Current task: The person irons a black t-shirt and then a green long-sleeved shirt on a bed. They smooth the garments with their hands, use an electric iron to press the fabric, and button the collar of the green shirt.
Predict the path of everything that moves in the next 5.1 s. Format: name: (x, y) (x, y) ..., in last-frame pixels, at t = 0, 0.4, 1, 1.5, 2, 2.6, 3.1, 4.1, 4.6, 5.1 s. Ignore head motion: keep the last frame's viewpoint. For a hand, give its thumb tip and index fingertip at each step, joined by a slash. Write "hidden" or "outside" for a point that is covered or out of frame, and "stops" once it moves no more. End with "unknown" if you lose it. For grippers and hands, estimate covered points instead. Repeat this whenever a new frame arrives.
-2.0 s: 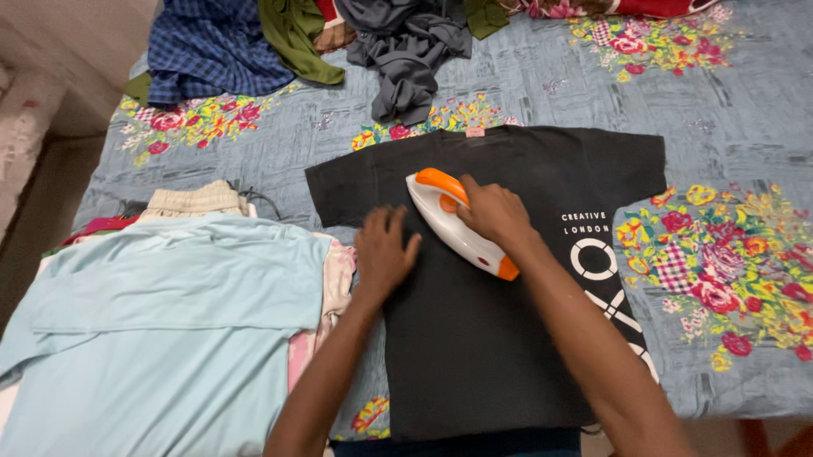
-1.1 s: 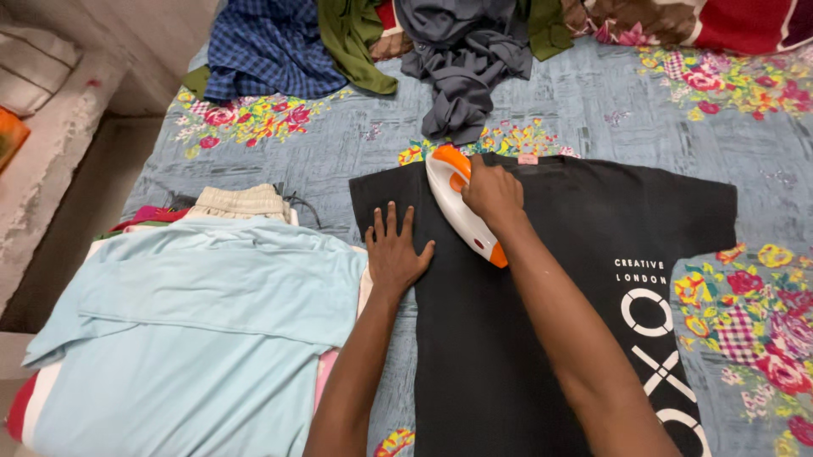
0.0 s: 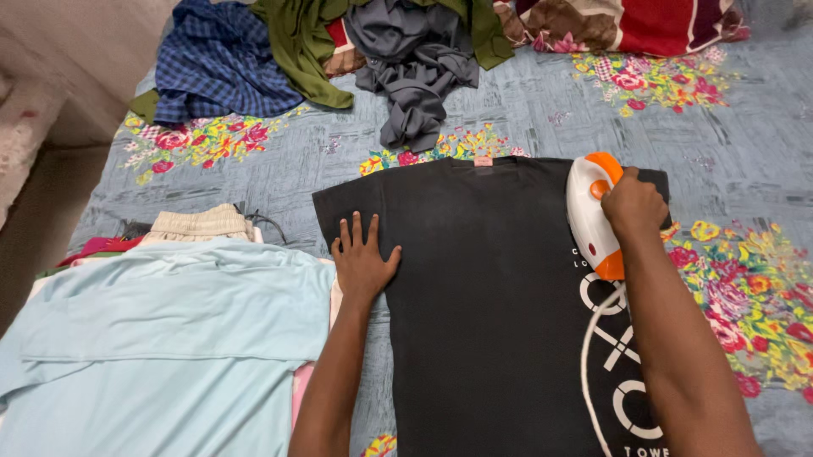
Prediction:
white and orange electric iron: (597, 216) (608, 207) (515, 252) (458, 303) (473, 442) outside (613, 437) (617, 427) (635, 361) (579, 318)
left hand: (397, 248)/(373, 216) (397, 247)/(373, 215) (390, 237)/(373, 212) (391, 240)/(373, 213) (391, 240)/(373, 214) (394, 240)/(376, 214) (444, 310)/(422, 267) (463, 448)/(496, 404) outside/(470, 401) (464, 324)/(440, 278)
right hand: (605, 191)/(630, 179) (625, 181)/(641, 172) (532, 246)/(530, 218) (451, 298)/(455, 284) (482, 451)/(470, 440) outside (632, 442)/(648, 406) (624, 432)/(642, 381) (645, 341)/(668, 300) (578, 294)/(593, 254)

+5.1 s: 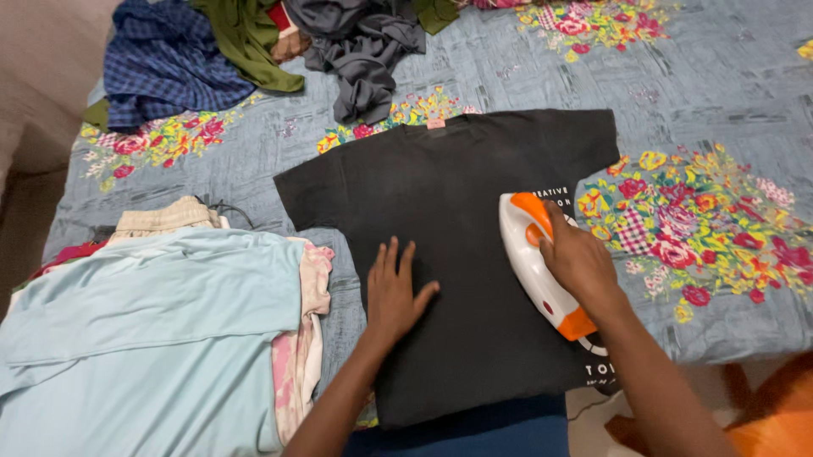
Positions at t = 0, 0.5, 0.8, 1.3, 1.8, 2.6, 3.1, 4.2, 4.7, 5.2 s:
white and orange electric iron: (544, 263) (560, 216) (558, 227) (541, 180) (517, 159) (407, 181) (398, 201) (401, 290) (420, 373) (475, 429)
left hand: (436, 284)/(408, 244) (407, 244)/(379, 217) (408, 245)/(380, 217) (408, 244)/(380, 216) (407, 244)/(380, 216) (398, 242)/(366, 213) (377, 227)/(349, 198) (339, 208)/(314, 189) stops
right hand: (541, 240)/(551, 199) (566, 190)/(581, 154) (555, 206)/(562, 165) (535, 159)/(549, 120) (517, 136)/(520, 98) (397, 163)/(387, 126) (388, 184)/(374, 144) (380, 267)/(389, 221) (400, 365)/(405, 312) outside/(444, 403)

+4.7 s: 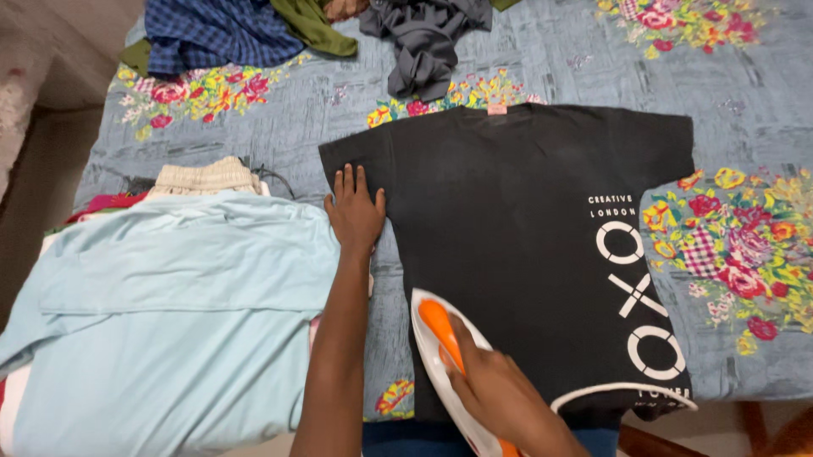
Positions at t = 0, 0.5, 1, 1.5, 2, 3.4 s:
white and orange electric iron: (460, 374) (509, 438) (615, 426) (667, 347) outside (763, 246)
black printed t-shirt: (521, 258) (521, 258) (521, 258) (521, 258) (521, 258) (505, 216)
left hand: (380, 192)/(358, 167) (378, 190)/(356, 167) (370, 189)/(351, 165) (370, 191)/(351, 167) (373, 190)/(356, 165) (394, 126)/(374, 116)
right hand: (447, 367)/(455, 312) outside/(483, 409) (633, 434)/(653, 380) (686, 322)/(719, 285) outside (607, 122)/(619, 96)

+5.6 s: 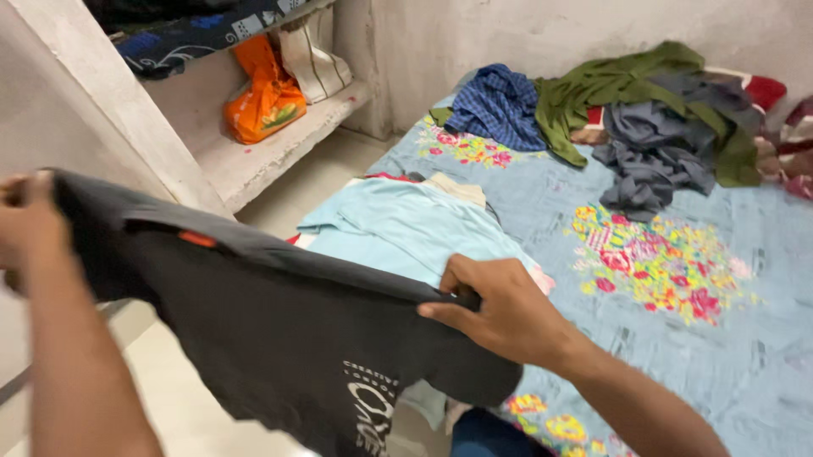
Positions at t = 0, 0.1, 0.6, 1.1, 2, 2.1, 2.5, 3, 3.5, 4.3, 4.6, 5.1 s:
black printed t-shirt: (286, 336) (323, 339) (381, 294) (381, 305) (379, 264) stops
green long-sleeved shirt: (578, 95) (578, 95) (578, 95) (578, 95) (578, 95) (578, 95) (578, 95) (556, 110) (590, 121) (631, 256) (656, 276) (662, 393)
left hand: (49, 178)/(33, 182) (121, 165)/(105, 169) (320, 155)/(309, 156) (349, 182)/(336, 168) (598, 267)/(593, 251) (598, 264)/(592, 254) (597, 246)/(595, 251) (586, 242)/(584, 248) (586, 237)/(569, 229) (573, 258)/(566, 237) (633, 399)/(644, 393) (621, 383)/(616, 366)
right hand: (426, 312)/(454, 294) (455, 292)/(481, 280) (520, 234)/(538, 235) (526, 255)/(536, 263) (607, 277)/(614, 269) (607, 271)/(614, 265) (582, 223)/(585, 213) (563, 173)/(566, 163) (605, 252)/(598, 248) (641, 440)/(637, 418) (670, 373)/(701, 343) (674, 454)/(661, 428)

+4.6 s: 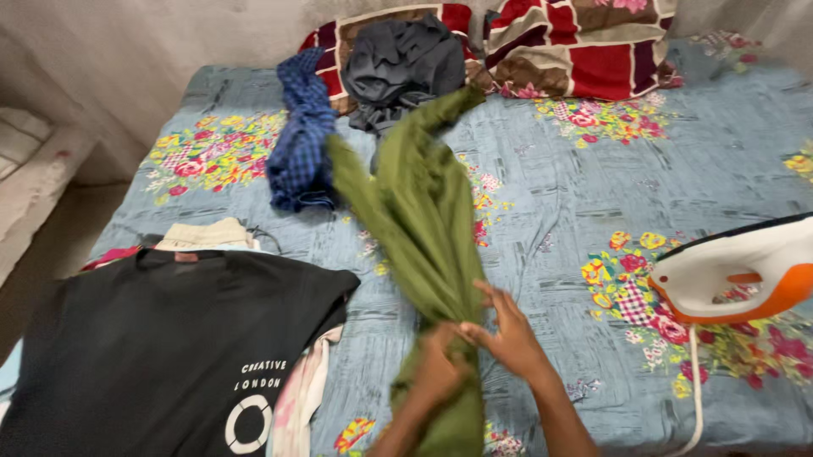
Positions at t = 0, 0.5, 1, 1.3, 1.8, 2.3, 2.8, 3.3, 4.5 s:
green long-sleeved shirt: (426, 241) (468, 342) (594, 370) (477, 331) (471, 299) (486, 346) (458, 380) (494, 345) (465, 347)
blue checked shirt: (302, 142) (302, 142) (302, 142) (302, 142) (322, 33) (328, 94) stops
left hand: (455, 355)/(462, 344) (430, 360)/(423, 343) (407, 284)/(387, 253) (349, 204)/(297, 182) (337, 70)/(309, 30) (446, 309)/(443, 275) (361, 326)/(357, 315) (317, 285)/(320, 268) (337, 284)/(327, 272)
right hand: (463, 327)/(478, 284) (504, 376)/(491, 356) (505, 330)/(512, 299) (484, 297)/(494, 274) (484, 282)/(491, 266) (489, 274)/(497, 264) (521, 391)/(523, 346) (658, 262)/(659, 257) (554, 270)/(557, 259)

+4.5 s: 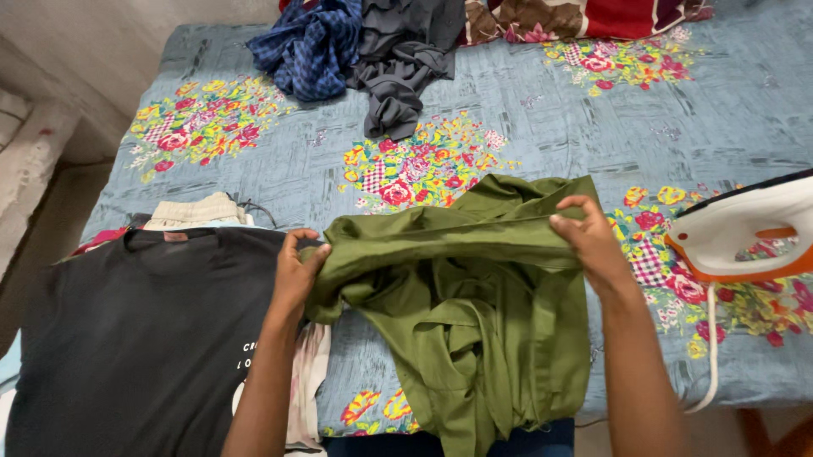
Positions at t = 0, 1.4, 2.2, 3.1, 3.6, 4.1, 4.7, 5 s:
green long-sleeved shirt: (464, 305) (470, 296) (437, 351) (450, 281) (458, 269) (461, 273) (468, 290) (466, 291)
left hand: (331, 247)/(319, 236) (404, 256)/(392, 233) (296, 318)/(293, 299) (286, 188)/(260, 187) (375, 202)/(347, 193) (376, 223)/(364, 225) (456, 268)/(455, 249) (431, 228)/(417, 233)
right hand: (554, 223)/(558, 212) (524, 232)/(536, 231) (585, 346)/(588, 338) (660, 210)/(674, 213) (546, 219)/(567, 208) (553, 221)/(557, 219) (505, 246)/(504, 236) (517, 217)/(540, 212)

